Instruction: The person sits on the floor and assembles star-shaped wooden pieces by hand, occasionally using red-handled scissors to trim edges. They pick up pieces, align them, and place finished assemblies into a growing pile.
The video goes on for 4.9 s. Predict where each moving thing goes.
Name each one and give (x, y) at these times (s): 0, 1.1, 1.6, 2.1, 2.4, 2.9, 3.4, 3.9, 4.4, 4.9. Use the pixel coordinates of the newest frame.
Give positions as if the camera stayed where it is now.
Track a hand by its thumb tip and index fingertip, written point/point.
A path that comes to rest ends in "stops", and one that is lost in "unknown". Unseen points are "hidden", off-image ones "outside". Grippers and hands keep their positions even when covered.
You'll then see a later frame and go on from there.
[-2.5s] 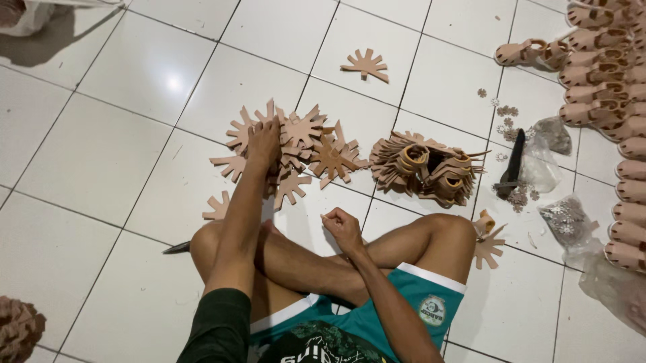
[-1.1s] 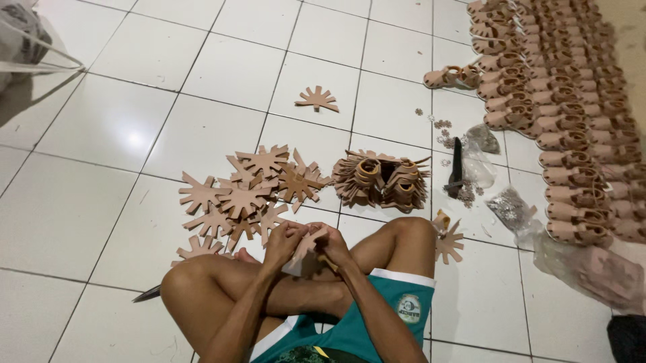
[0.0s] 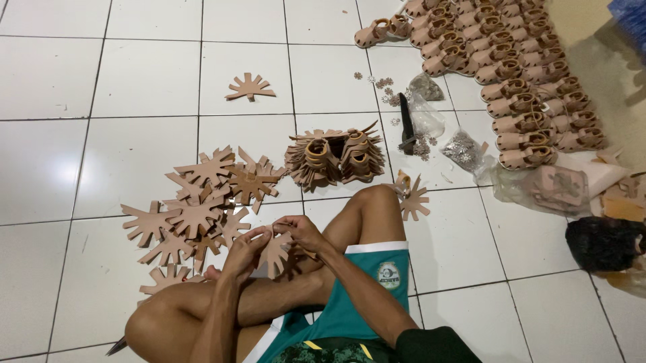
tan star-shaped piece with strap loop: (276, 251) (283, 249) (284, 250) (281, 247) (281, 254) (280, 247) (281, 239) (286, 250) (281, 256) (280, 257)
left hand: (268, 234)/(272, 231) (275, 229)/(271, 230) (274, 233)/(277, 232) (268, 229)/(273, 230) (275, 235)/(275, 236) (271, 230)/(271, 228) (268, 224)/(269, 218) (278, 234)/(276, 225) (280, 240)/(276, 235) (281, 237)/(277, 233)
right hand: (275, 226)/(272, 228) (276, 225)/(276, 223) (275, 226)/(279, 229) (276, 225)/(273, 225) (275, 232)/(278, 231) (271, 223)/(272, 227) (281, 224)/(277, 213) (282, 230)/(287, 227) (286, 237)/(286, 233) (285, 235)/(287, 233)

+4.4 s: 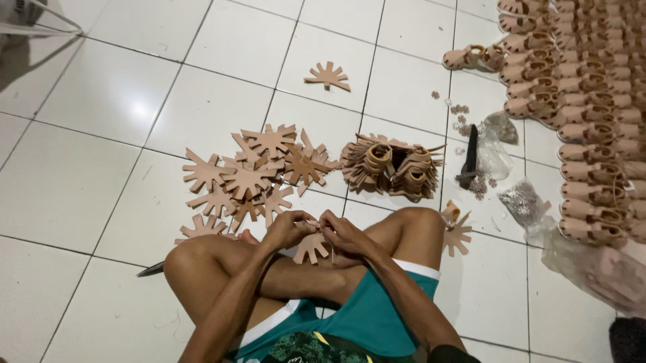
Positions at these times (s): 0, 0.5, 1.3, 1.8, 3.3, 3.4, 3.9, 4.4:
left hand: (315, 229)/(312, 223) (318, 227)/(314, 222) (317, 218)/(314, 213) (313, 217)/(314, 218) (310, 210)/(307, 210) (309, 209)/(308, 208) (306, 208)/(304, 209) (308, 203)/(309, 205)
right hand: (323, 229)/(324, 225) (322, 226)/(324, 226) (325, 217)/(324, 217) (317, 222)/(316, 214) (312, 211)/(313, 211) stops

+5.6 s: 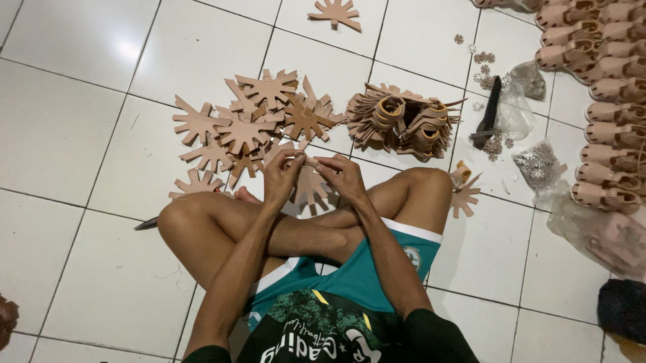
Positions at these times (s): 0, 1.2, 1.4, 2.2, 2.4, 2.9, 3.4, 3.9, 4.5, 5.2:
tan star-shaped piece with strap loop: (310, 182) (310, 174) (313, 174) (319, 160) (319, 156) (391, 109) (396, 107) stops
flat tan star-shaped piece: (197, 185) (197, 185) (197, 185) (197, 185) (197, 185) (197, 185) (197, 185) (197, 185) (181, 139) hidden
left hand: (302, 158)/(303, 155) (306, 161)/(301, 145) (313, 166)/(307, 149) (312, 164)/(290, 151) (314, 171)/(295, 156) (300, 154)/(285, 144) (312, 168)/(308, 162) (220, 156)/(216, 143) (185, 153)/(169, 144) (247, 147)/(242, 120)
right hand: (318, 168)/(315, 158) (321, 167)/(324, 163) (319, 169)/(321, 167) (327, 168)/(324, 152) (324, 168)/(326, 152) (409, 105)/(408, 94) (401, 98)/(410, 91) (398, 105)/(406, 101) (315, 186)/(317, 178) (306, 138)/(317, 115)

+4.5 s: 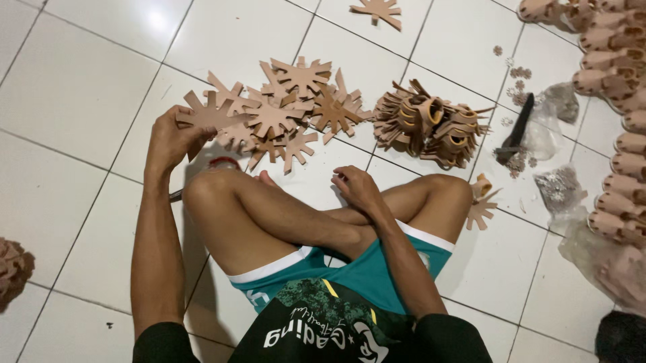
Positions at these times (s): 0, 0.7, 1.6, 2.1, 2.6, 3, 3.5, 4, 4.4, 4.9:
stack of tan star-shaped pieces: hidden hidden (334, 143) (331, 145) (336, 154) (348, 112) (345, 107) (335, 159) (339, 141) (355, 146)
left hand: (213, 130)/(198, 119) (271, 131)/(271, 104) (316, 148)/(314, 141) (317, 150)/(315, 134) (325, 152)/(322, 153) (322, 134)/(310, 126) (311, 144)/(306, 126) (307, 85)/(304, 66) (297, 142)/(303, 126) (289, 109)/(279, 103)
right hand: (334, 179)/(336, 172) (332, 131)/(345, 109) (345, 154)/(365, 152) (362, 147)/(363, 136) (334, 170)/(344, 150) (357, 114)/(359, 109) (352, 105)/(352, 104) (334, 163)/(353, 146) (342, 140)/(340, 135) (363, 148)/(377, 126)

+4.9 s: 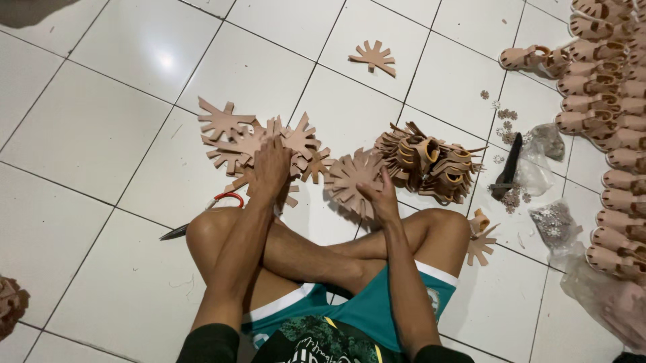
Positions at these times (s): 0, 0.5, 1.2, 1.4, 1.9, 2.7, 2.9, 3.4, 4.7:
stack of tan star-shaped pieces: (355, 182) (326, 192) (381, 186) (347, 180) (366, 186) (346, 185) (366, 191) (349, 195) (350, 195)
left hand: (292, 147)/(282, 141) (323, 170)/(327, 162) (320, 173)/(312, 174) (329, 187)/(326, 190) (317, 171)/(314, 167) (315, 161)/(320, 172) (322, 167)/(330, 182) (273, 158)/(270, 156) (330, 180)/(330, 178)
right hand: (363, 184)/(376, 163) (345, 198)/(338, 190) (385, 187)/(378, 182) (353, 179)/(344, 177) (374, 184)/(369, 184) (351, 183)/(351, 187) (371, 183)/(365, 186) (354, 199)/(355, 191) (357, 196)/(355, 199)

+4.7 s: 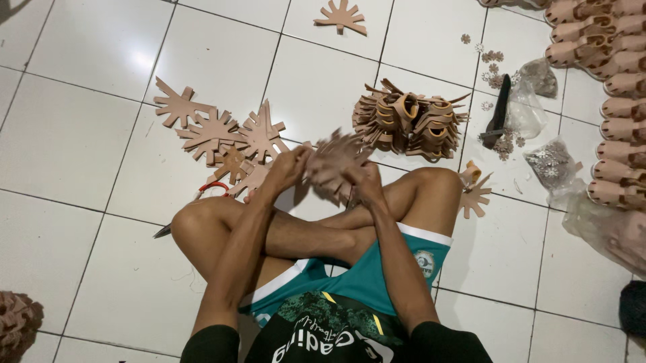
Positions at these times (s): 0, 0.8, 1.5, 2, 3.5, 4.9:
stack of tan star-shaped pieces: (336, 166) (359, 157) (305, 156) (319, 192) (318, 184) (332, 152)
red-handled scissors: (194, 202) (194, 202) (194, 202) (194, 202) (194, 202) (314, 167)
flat tan star-shaped piece: hidden hidden hidden hidden (293, 149) (248, 129)
left hand: (313, 154)/(313, 152) (281, 140)/(281, 142) (283, 154)/(280, 150) (291, 178)/(294, 171) (279, 151)/(283, 151) (238, 130)/(237, 138)
right hand: (344, 166)/(343, 169) (363, 157)/(355, 152) (302, 156)/(310, 143) (329, 189)/(325, 171) (325, 189)/(325, 166) (303, 177)/(314, 164)

